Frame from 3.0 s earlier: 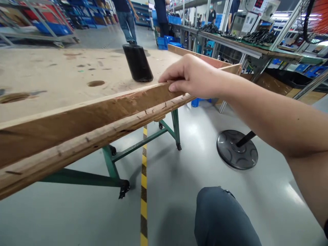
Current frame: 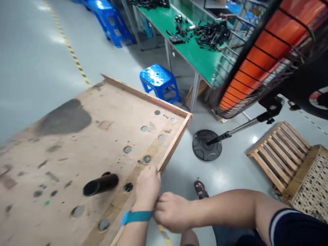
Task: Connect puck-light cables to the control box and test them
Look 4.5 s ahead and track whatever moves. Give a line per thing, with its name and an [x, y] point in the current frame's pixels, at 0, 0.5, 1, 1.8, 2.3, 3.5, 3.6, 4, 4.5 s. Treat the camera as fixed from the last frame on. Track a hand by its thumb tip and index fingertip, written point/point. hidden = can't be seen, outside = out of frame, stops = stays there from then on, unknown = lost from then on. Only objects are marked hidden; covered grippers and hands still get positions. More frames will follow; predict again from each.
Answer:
black cylindrical tool: [101, 184] [101, 184] [162, 158] [198, 124] [200, 127] [203, 132] [202, 132] [194, 127] [187, 125]
wheeled cart with perforated plywood top: [44, 195] outside [21, 192] [91, 140] [88, 141] [46, 176] [41, 179] [31, 186] [31, 186]
left hand: [157, 172]/[156, 174] [152, 177]/[156, 175] [154, 172]/[157, 176] [157, 172]/[156, 174] stops
right hand: [154, 222]/[157, 218] [73, 220]/[72, 186] [158, 152]/[164, 148] [200, 116]/[202, 118] [205, 119]/[202, 123] [204, 124]/[204, 129] [203, 124]/[205, 129] [187, 127]/[193, 120] [177, 127]/[182, 118]

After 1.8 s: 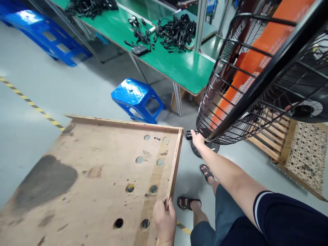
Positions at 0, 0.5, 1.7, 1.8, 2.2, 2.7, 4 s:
black cylindrical tool: [191, 135] [195, 136] [199, 140] [199, 141] [192, 146] [185, 147] [186, 137]
wheeled cart with perforated plywood top: [87, 205] [84, 209] outside outside outside outside outside
right hand: [190, 128]/[193, 129] [197, 129]/[194, 133] [197, 134]/[199, 139] [196, 136]/[199, 139] [183, 153]/[186, 143] [173, 157]/[175, 146] [176, 142]/[179, 134]

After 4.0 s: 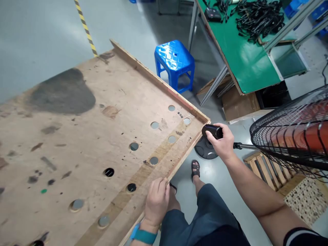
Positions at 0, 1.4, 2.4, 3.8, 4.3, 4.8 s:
black cylindrical tool: [213, 132] [222, 150] [185, 166] [149, 206] [153, 200] outside
wheeled cart with perforated plywood top: [43, 184] [80, 198] [22, 207] outside outside outside
left hand: [167, 184]/[168, 181] [169, 184]/[161, 188] [169, 182]/[164, 184] outside outside outside
right hand: [208, 133]/[214, 127] [216, 152]/[222, 146] [180, 167]/[183, 162] [144, 210]/[146, 201] [147, 206]/[151, 190] outside

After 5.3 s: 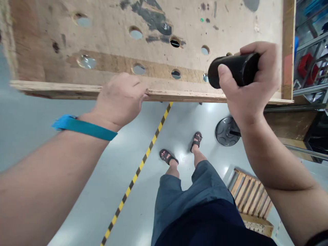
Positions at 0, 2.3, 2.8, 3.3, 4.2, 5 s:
black cylindrical tool: [234, 70] [192, 83] [189, 82] [121, 87] [2, 66] [233, 128]
wheeled cart with perforated plywood top: [190, 19] outside [173, 2] outside outside outside
left hand: [146, 94]/[145, 99] [34, 75]/[56, 79] [35, 76]/[58, 80] unknown
right hand: [221, 72]/[236, 60] [187, 84]/[196, 73] [180, 81]/[191, 71] [108, 88]/[122, 59] outside [229, 125]/[236, 119]

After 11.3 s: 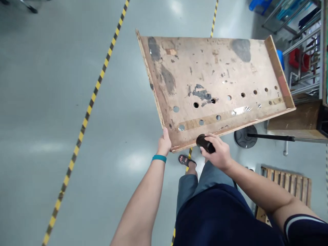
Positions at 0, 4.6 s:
black cylindrical tool: [206, 143] [245, 150]
left hand: [165, 129]/[172, 137] [173, 135]/[162, 134]
right hand: [203, 150]/[205, 143] [245, 148]/[246, 146]

